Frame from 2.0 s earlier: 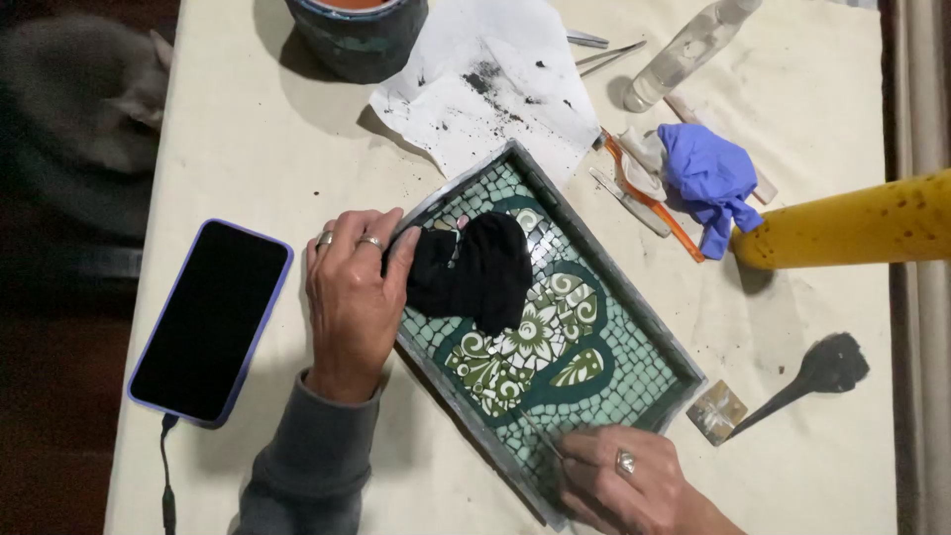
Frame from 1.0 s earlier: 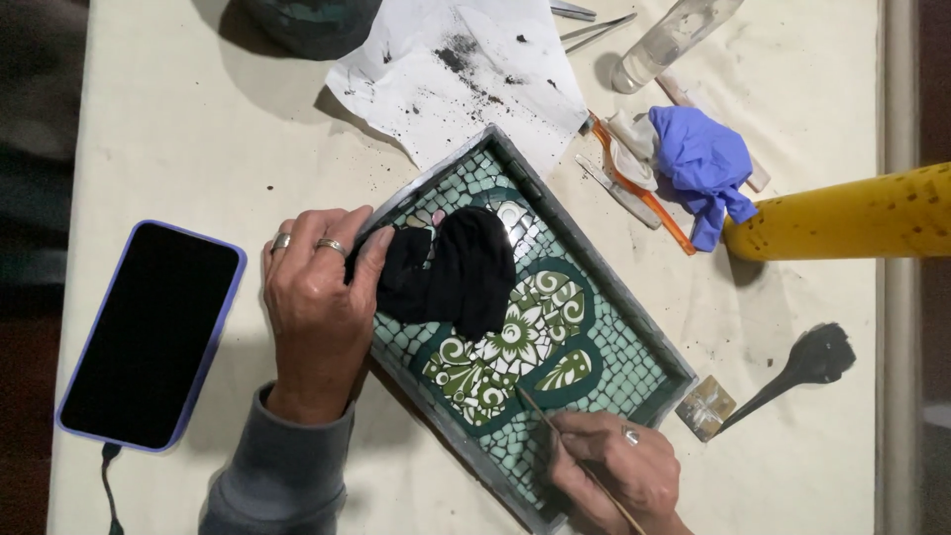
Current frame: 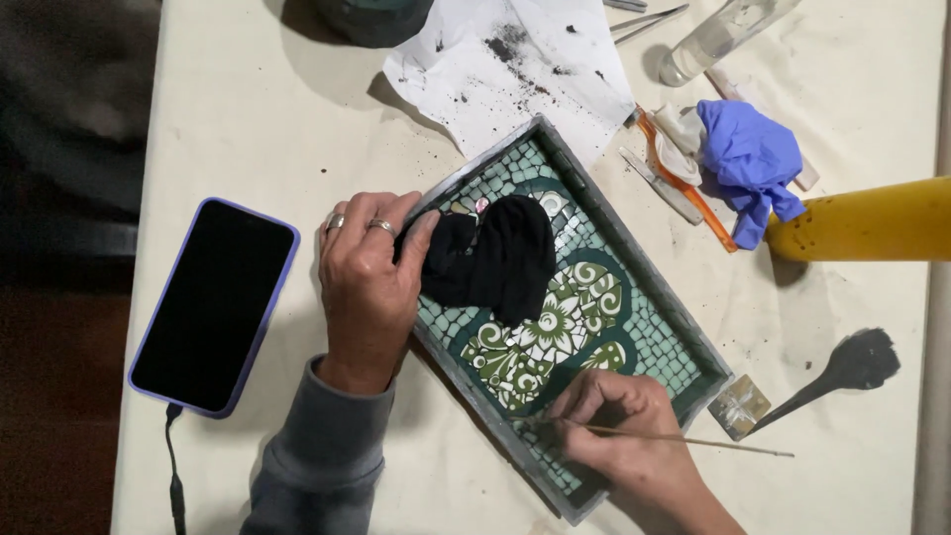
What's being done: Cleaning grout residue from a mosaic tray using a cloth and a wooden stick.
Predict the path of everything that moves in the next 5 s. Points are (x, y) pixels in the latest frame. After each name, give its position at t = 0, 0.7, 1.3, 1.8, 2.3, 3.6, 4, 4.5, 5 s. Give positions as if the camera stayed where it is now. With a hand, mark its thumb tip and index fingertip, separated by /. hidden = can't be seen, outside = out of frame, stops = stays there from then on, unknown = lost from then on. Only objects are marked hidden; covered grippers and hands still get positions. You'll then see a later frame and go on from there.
black cloth: (493, 259) (478, 250) (560, 422) (492, 281) (467, 294) (544, 319) (556, 363) (522, 392) (467, 308)
thin wooden stick: (661, 437) (549, 341) (613, 467) (554, 350) (508, 345) (582, 350) (588, 406) (628, 462) (519, 351)
left hand: (432, 223)/(423, 203) (419, 214)/(418, 200) (414, 210)/(415, 205) (416, 204)/(420, 199) (417, 207)/(418, 198) (413, 214)/(417, 208) (416, 215)/(422, 212) (417, 213)/(421, 207) (417, 207)/(418, 200)
right hand: (560, 436)/(576, 443) (508, 332)/(468, 300) (586, 503)/(579, 485) (500, 335)/(501, 325) (463, 338)/(472, 339) (555, 383)/(551, 369) (562, 432)/(574, 438) (563, 433)/(583, 435) (495, 370)/(501, 361)

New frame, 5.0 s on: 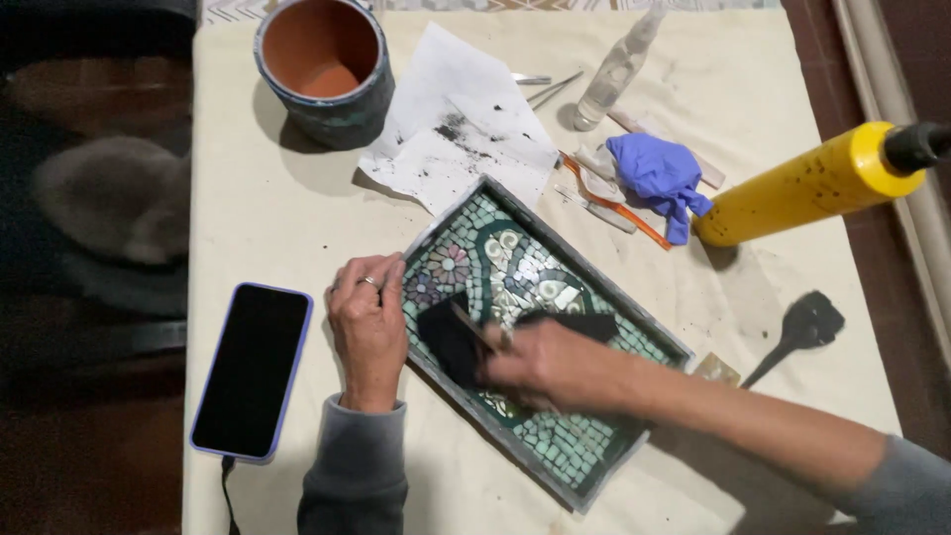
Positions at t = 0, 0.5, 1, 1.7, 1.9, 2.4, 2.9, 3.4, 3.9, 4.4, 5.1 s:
black cloth: (461, 339) (459, 260) (446, 296) (464, 254) (444, 314) (481, 245) (488, 360) (569, 403) stops
thin wooden stick: (510, 364) (481, 305) (505, 349) (511, 310) (495, 389) (515, 299) (528, 389) (576, 324) (554, 243) (536, 243) (528, 242)
right hand: (493, 384)/(497, 376) (454, 311)/(446, 290) (463, 329)/(440, 308) (480, 287)/(459, 270) (451, 357)/(440, 342) (482, 273)/(476, 260) (504, 410)/(488, 388) (524, 345)/(503, 319) (504, 295)/(510, 262) (495, 297)/(501, 264) (488, 309)/(495, 275)

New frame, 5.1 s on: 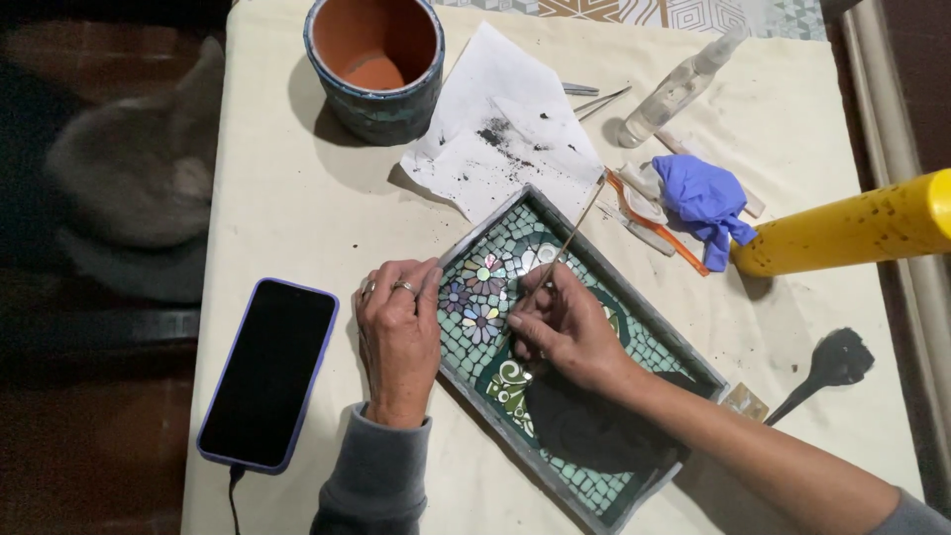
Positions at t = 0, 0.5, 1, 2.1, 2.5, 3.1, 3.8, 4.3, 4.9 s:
thin wooden stick: (559, 254) (562, 255) (565, 257) (570, 262) (587, 254) (591, 255) (576, 257) (562, 264) (559, 259)
right hand: (514, 320)/(522, 286) (518, 316)/(528, 283) (522, 311)/(533, 284) (521, 309)/(537, 283) (526, 300)/(543, 277) (531, 295)/(546, 273) (523, 308)/(534, 284) (508, 329)/(521, 299) (503, 308)/(522, 283)

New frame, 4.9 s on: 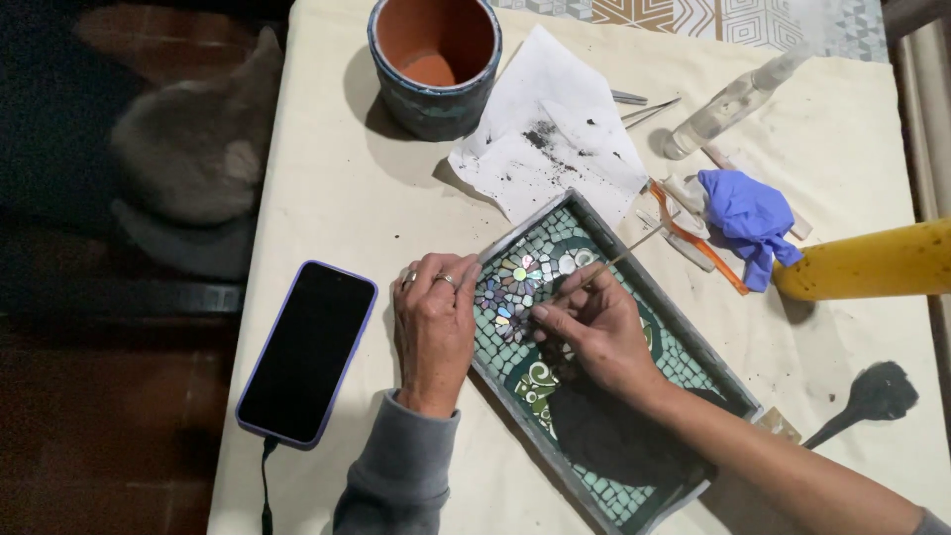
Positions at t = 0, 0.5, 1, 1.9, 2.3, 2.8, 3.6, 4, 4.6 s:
thin wooden stick: (602, 267) (594, 265) (611, 361) (595, 337) (586, 330) (590, 322) (595, 334) stops
right hand: (541, 312)/(562, 289) (522, 304)/(540, 286) (513, 353)/(527, 349) (505, 349)/(517, 349) (507, 341)/(513, 341) (504, 345)/(514, 343) (515, 352)/(518, 352) stops

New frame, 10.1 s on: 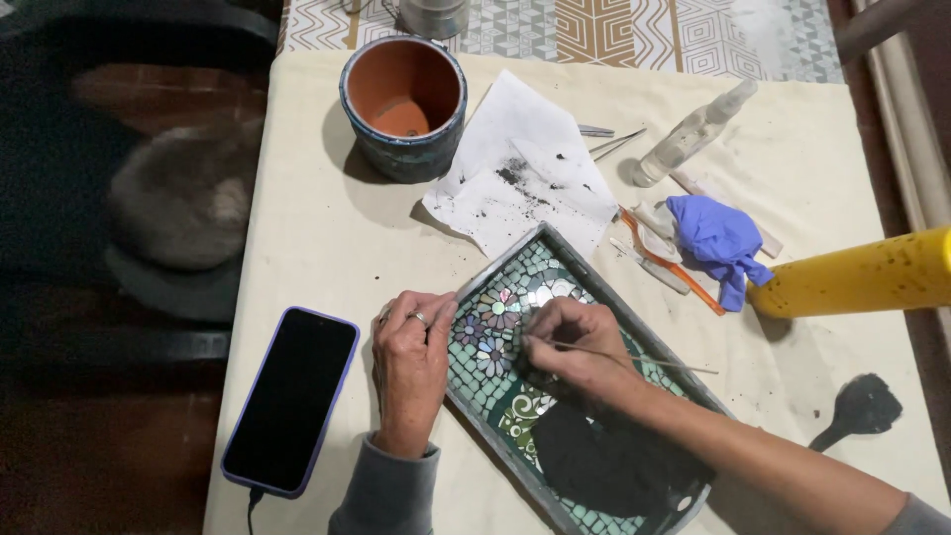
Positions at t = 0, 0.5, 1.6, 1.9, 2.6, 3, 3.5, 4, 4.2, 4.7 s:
thin wooden stick: (615, 355) (628, 377) (631, 372) (629, 370) (574, 233) (538, 233) (536, 227) (529, 227) (535, 228) (534, 238)
right hand: (522, 344)/(530, 346) (533, 362)/(552, 361) (546, 350)/(554, 358) (546, 360)/(557, 365) (549, 295)/(543, 266) (517, 310)/(513, 285) (519, 302)/(512, 284) (516, 305)/(512, 289) (515, 306)/(512, 291) (510, 314)/(512, 303)

